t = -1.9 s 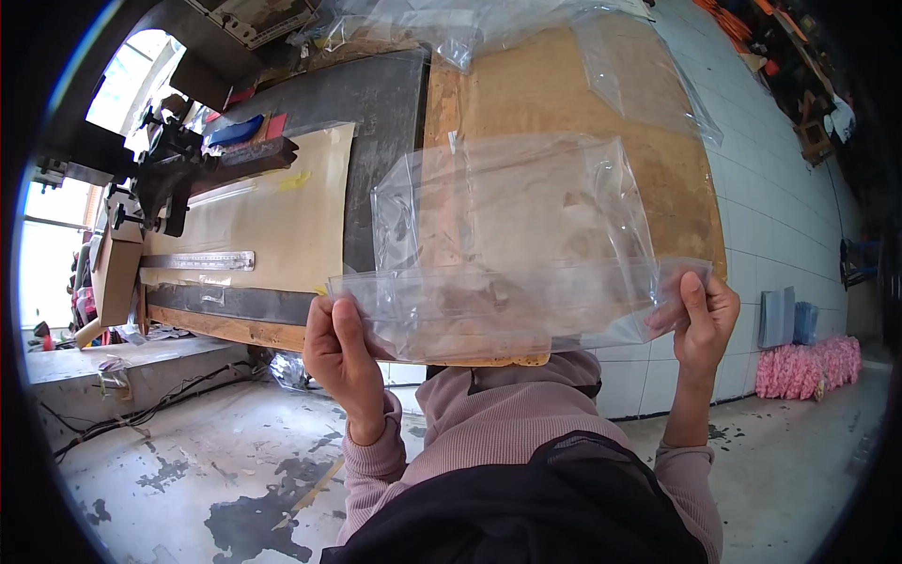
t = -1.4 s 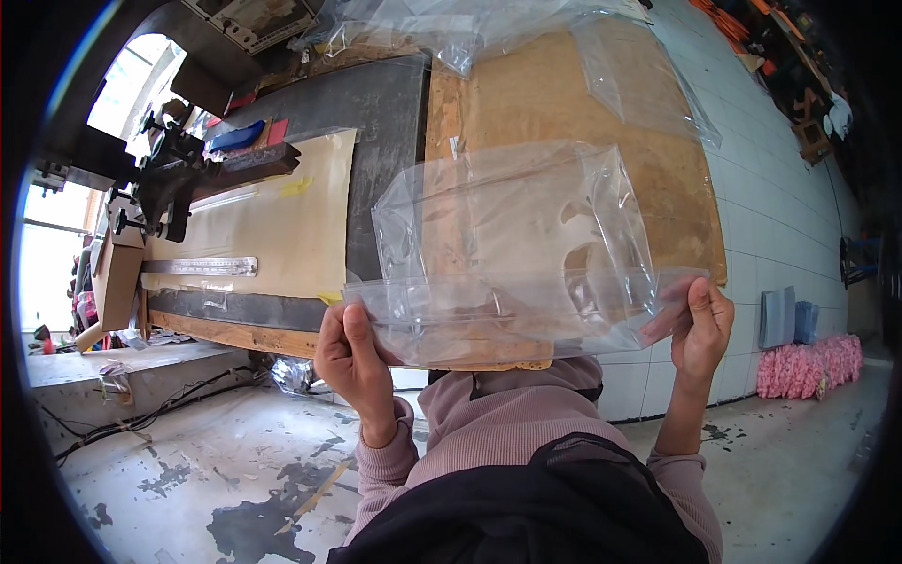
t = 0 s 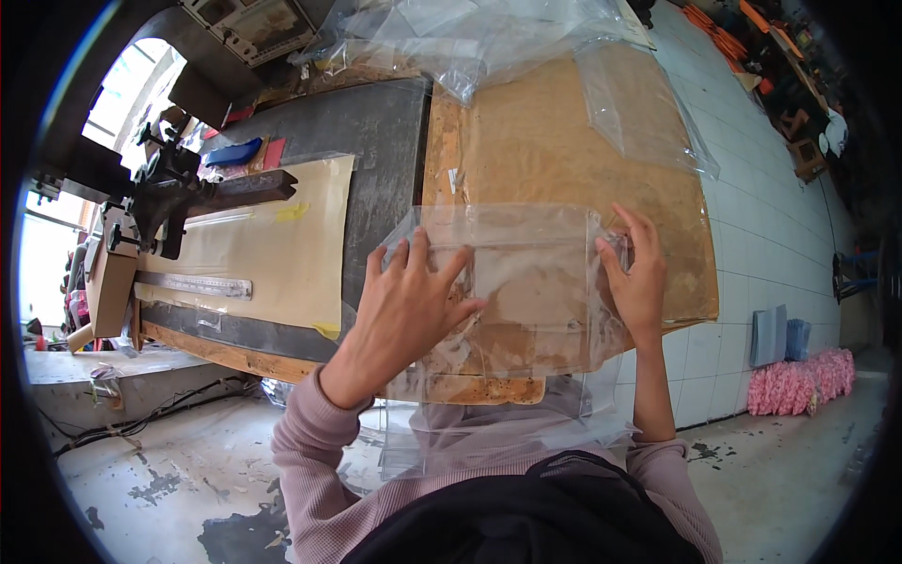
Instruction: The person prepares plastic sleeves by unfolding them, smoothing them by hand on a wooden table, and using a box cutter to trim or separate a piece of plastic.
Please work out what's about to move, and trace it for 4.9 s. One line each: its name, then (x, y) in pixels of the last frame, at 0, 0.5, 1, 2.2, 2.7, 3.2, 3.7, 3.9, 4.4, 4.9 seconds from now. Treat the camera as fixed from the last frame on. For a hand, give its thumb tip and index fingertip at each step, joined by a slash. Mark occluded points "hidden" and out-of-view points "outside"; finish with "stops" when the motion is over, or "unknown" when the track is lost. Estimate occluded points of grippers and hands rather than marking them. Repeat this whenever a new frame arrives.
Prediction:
clear plastic sleeve: (507, 327) (510, 325) (513, 325) (523, 318) (532, 315) (521, 323) (538, 312) (544, 312) (551, 321) (568, 279)
left hand: (479, 302)/(466, 235) (588, 226)/(590, 217) (602, 207)/(595, 207) (613, 204)/(608, 187) (625, 217)/(609, 204) (567, 232)/(541, 216) (465, 208)/(446, 206) (459, 236)/(462, 220) (468, 268)/(466, 261) (471, 292)/(473, 287)
right hand: (595, 247)/(610, 213) (596, 248)/(604, 226) (605, 230)/(603, 221) (619, 218)/(611, 223) (640, 208)/(623, 213) (609, 203)/(603, 204) (644, 206)/(641, 221) (668, 221)/(664, 234) (684, 247)/(674, 256) (713, 236)/(703, 242)

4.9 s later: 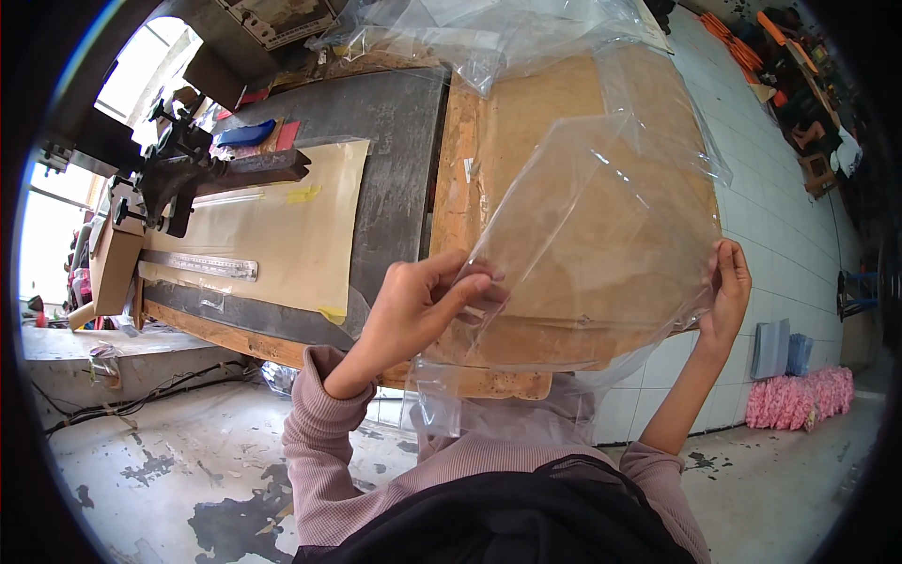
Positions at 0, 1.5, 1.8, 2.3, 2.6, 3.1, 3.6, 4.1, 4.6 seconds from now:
clear plastic sleeve: (578, 275) (531, 244) (530, 243) (530, 246) (535, 244) (525, 243) hidden hidden hidden
clear plastic sleeve: (660, 110) (660, 110) (660, 110) (661, 108) (663, 94) (595, 259) (530, 250) stops
left hand: (481, 282)/(483, 277) (507, 310)/(494, 235) (490, 314)/(467, 239) (490, 314)/(472, 243) (490, 310)/(475, 238) (398, 219)/(442, 213) (402, 325)/(377, 265) (449, 295)/(445, 234) (452, 298)/(446, 238)
right hand: (724, 241)/(713, 246) (545, 266)/(567, 214) (578, 270)/(589, 219) (673, 165)/(658, 131) (706, 158)/(699, 137) (755, 362)/(750, 363) (678, 308)/(653, 304) (666, 300)/(660, 291) (654, 303)/(655, 289)

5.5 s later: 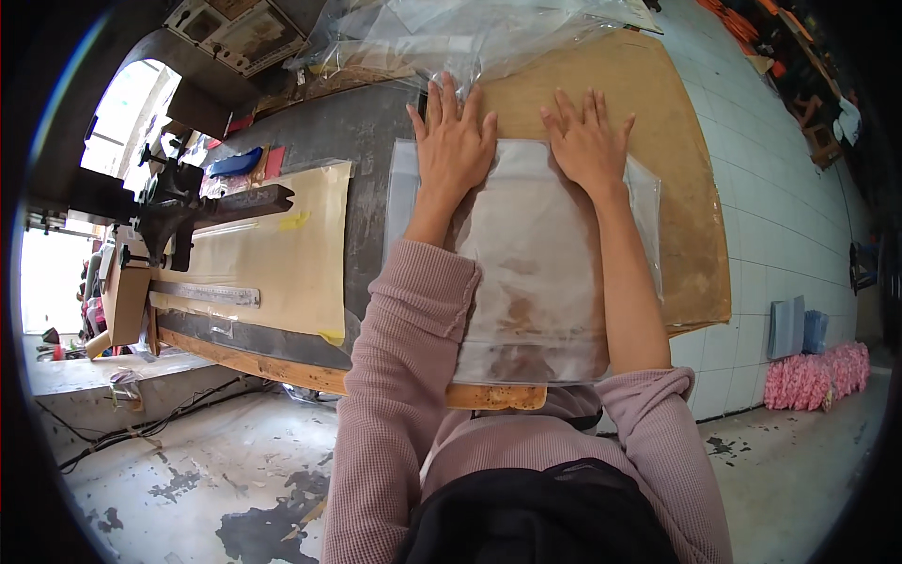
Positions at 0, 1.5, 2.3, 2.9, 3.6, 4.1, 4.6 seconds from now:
clear plastic sleeve: hidden hidden hidden (435, 36) (489, 237) (510, 256) (538, 260)
left hand: (492, 115)/(474, 84) (478, 355)/(469, 294) (486, 397)/(529, 346) (489, 398)/(531, 345) (420, 321)/(402, 274) (447, 293)/(426, 286) (513, 351)/(449, 295)
right hand: (542, 114)/(565, 90) (600, 264)/(629, 207) (554, 293)/(533, 235) (441, 38)/(449, 25) (538, 355)/(548, 356) (564, 394)/(575, 400) (570, 334)/(559, 297)

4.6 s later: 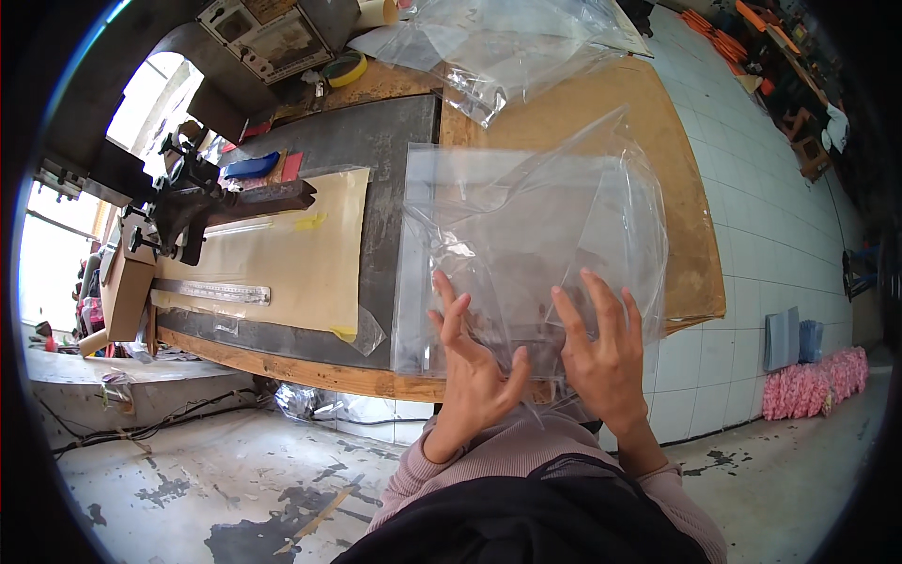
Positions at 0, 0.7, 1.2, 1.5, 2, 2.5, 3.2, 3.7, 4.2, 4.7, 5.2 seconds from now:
clear plastic sleeve: (543, 261) (576, 268) (615, 287) (633, 266) (604, 257) (601, 247) (607, 251) stops
left hand: (519, 349)/(461, 292) (458, 332)/(466, 298) (547, 353)/(552, 354) (567, 347)/(563, 351) (449, 189)/(456, 171) (478, 185)/(483, 137) (534, 340)/(533, 263) (511, 374)/(527, 327) (526, 394)/(556, 375) (505, 318)/(538, 290) (474, 259)/(456, 202)
right hand: (574, 332)/(563, 293) (737, 307)/(740, 305) (571, 315)/(563, 273) (540, 195)/(538, 157) (507, 168)/(508, 159) (504, 158)/(522, 126) (496, 167)/(496, 152) (499, 168)/(497, 160) (500, 166)/(500, 157) (493, 173)/(490, 142) (503, 163)/(494, 147)

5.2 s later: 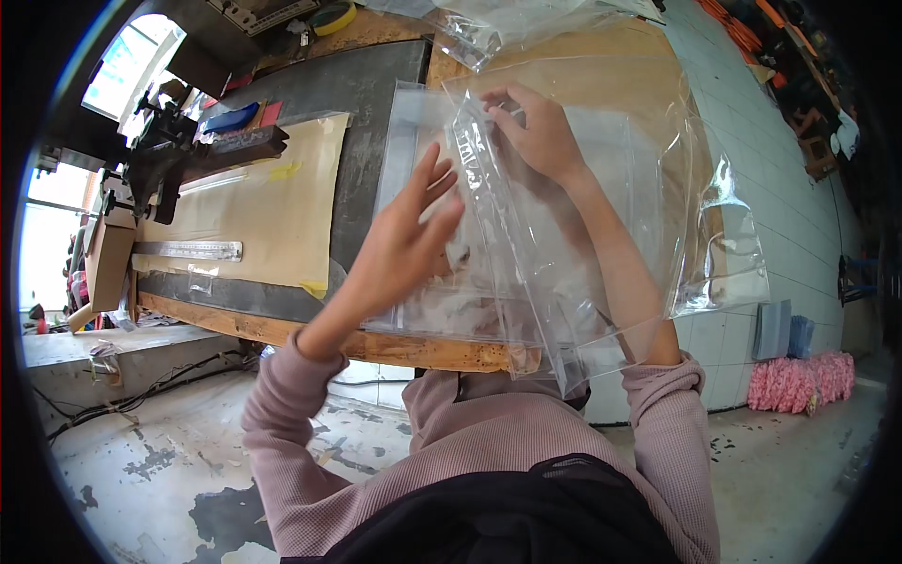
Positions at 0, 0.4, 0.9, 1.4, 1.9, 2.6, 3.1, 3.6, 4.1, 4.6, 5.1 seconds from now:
clear plastic sleeve: (606, 219) (614, 213) (608, 220) (607, 227) (601, 223) (591, 220) (594, 221) (591, 221) (594, 215) (597, 212) (583, 207)
left hand: (457, 209)/(441, 148) (471, 133)/(469, 112) (475, 130)/(475, 107) (448, 113)/(455, 114) (462, 109)/(464, 110) (462, 111)/(468, 98) (475, 109)/(469, 90) (476, 111)/(481, 87) (509, 171)/(509, 111) (528, 273)/(563, 220) (540, 283)/(568, 224)
right hand: (497, 111)/(487, 94) (489, 124)/(474, 91) (496, 136)/(488, 100) (492, 160)/(497, 113) (535, 402)/(554, 402) (528, 349)/(519, 309) (546, 347)/(542, 315) (542, 353)/(528, 317) (541, 364)/(530, 320) (500, 275)/(501, 225) (459, 110)/(466, 107)

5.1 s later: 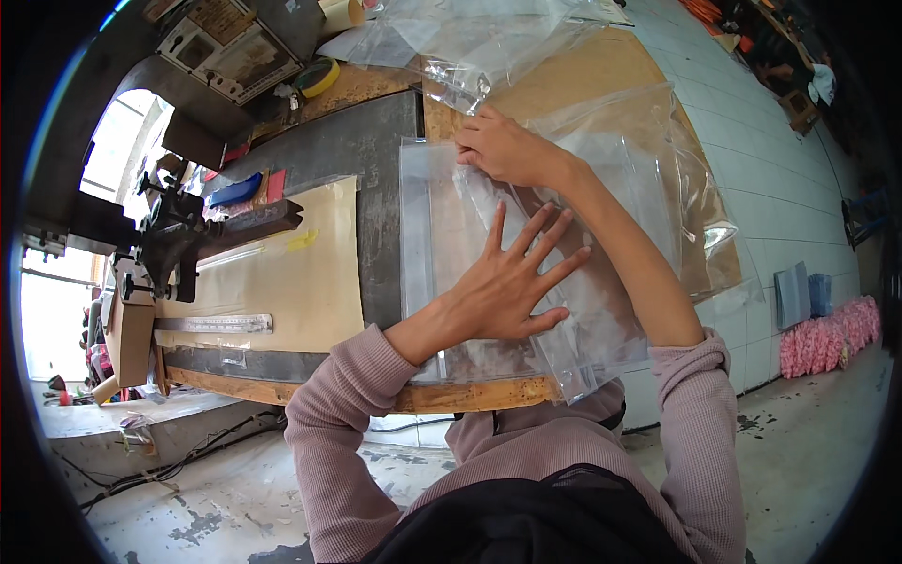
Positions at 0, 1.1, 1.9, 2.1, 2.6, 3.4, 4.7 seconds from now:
right hand: (460, 157)/(466, 152) (478, 136)/(482, 133) (485, 132)/(481, 132) (491, 122)/(487, 121) (578, 94)/(565, 80) (648, 375)/(646, 357) (539, 220)/(517, 182)

